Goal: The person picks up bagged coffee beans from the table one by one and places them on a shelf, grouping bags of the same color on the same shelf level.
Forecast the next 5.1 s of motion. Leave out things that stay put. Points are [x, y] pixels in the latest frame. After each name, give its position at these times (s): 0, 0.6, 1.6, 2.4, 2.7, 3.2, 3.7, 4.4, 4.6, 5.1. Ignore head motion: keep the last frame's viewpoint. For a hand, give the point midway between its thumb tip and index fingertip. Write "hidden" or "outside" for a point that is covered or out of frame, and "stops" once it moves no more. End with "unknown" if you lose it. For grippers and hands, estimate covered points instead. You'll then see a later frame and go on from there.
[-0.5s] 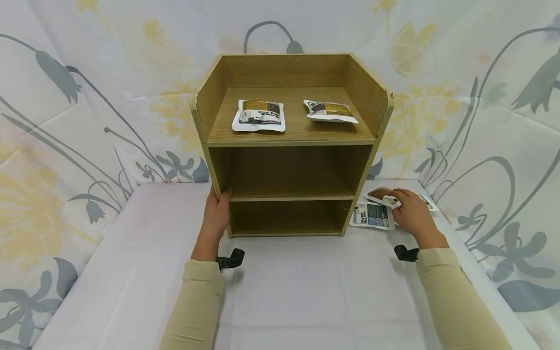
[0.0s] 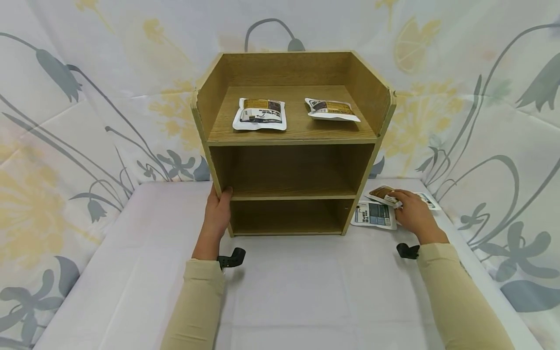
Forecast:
brown and white coffee bag: [384, 196] [382, 196] [380, 196] [385, 197] [388, 199] [390, 202] [388, 208] [379, 210] [374, 208] [354, 195]
right hand: [396, 200] [393, 201] [391, 198] [398, 190] [401, 191] [405, 193] [404, 197] [396, 198] [391, 196] [372, 185]

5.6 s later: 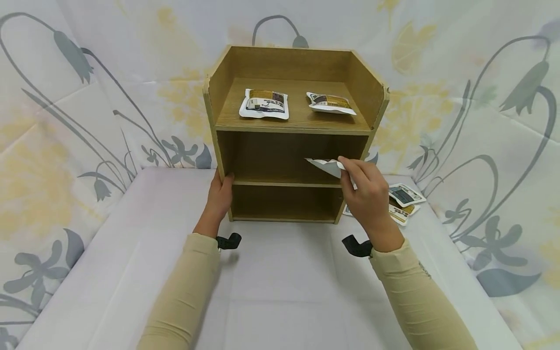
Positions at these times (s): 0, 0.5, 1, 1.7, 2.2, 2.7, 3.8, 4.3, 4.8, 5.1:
right hand: [344, 163] [333, 169] [321, 177] [319, 176] [318, 172] [318, 171] [331, 183] [346, 189] [360, 194] [367, 198]

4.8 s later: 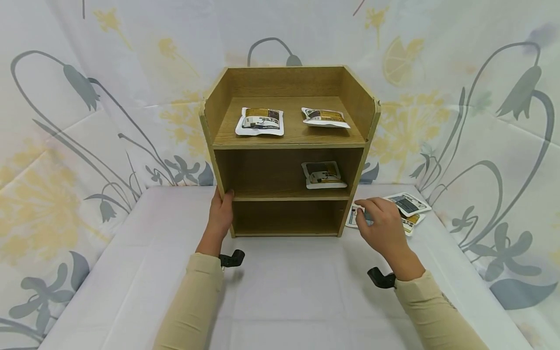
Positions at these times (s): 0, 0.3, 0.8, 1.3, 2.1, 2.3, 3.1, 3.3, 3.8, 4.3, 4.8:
brown and white coffee bag: [410, 222] [410, 222] [410, 222] [410, 222] [401, 220] [398, 220] [396, 218] [395, 218] [396, 218] [391, 218] [393, 223]
right hand: [360, 205] [367, 208] [376, 213] [384, 218] [394, 220] [394, 220] [392, 219] [392, 219] [391, 220] [396, 221] [398, 223]

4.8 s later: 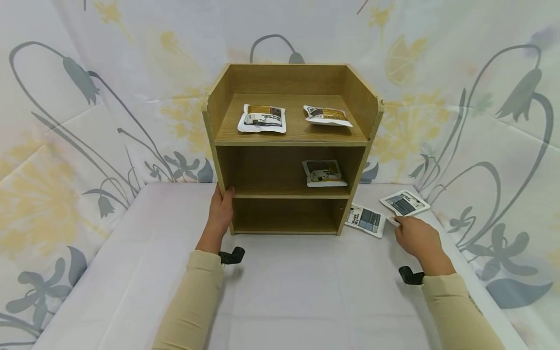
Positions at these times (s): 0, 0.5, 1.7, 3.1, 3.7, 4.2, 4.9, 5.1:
brown and white coffee bag: [396, 222] hidden [370, 238] [316, 209] [296, 194] [290, 182] [274, 184] [271, 185]
right hand: [397, 223] [403, 220] [373, 219] [330, 198] [311, 185] [305, 175] [283, 184] [276, 190]

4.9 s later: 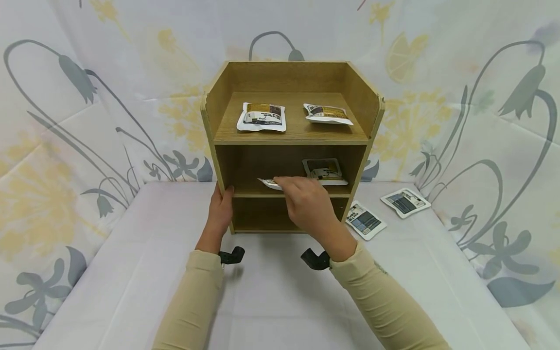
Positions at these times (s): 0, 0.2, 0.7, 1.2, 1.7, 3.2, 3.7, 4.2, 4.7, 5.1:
brown and white coffee bag: [274, 184] [271, 185] [269, 183] [265, 179] [265, 175] stops
right hand: [283, 183] [276, 189] [269, 189] [265, 188] [263, 184] [283, 198] [298, 205] [322, 205] [338, 205] [344, 208]

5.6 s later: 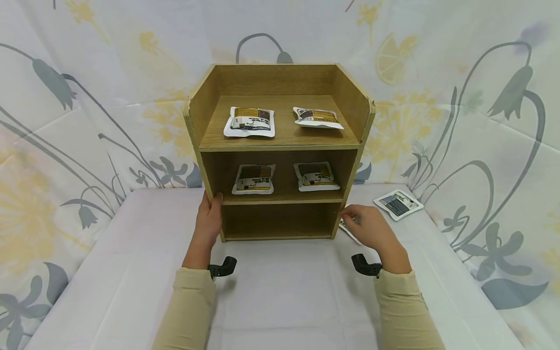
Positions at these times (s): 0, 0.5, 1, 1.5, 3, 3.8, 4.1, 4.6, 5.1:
blue and white coffee bag: [352, 227] [352, 227] [354, 225] [355, 225] [356, 213] [363, 211] [366, 212] [375, 214] [381, 215]
right hand: [343, 215] [349, 218] [356, 222] [362, 228] [364, 209] [375, 203] [381, 201] [391, 200] [394, 201]

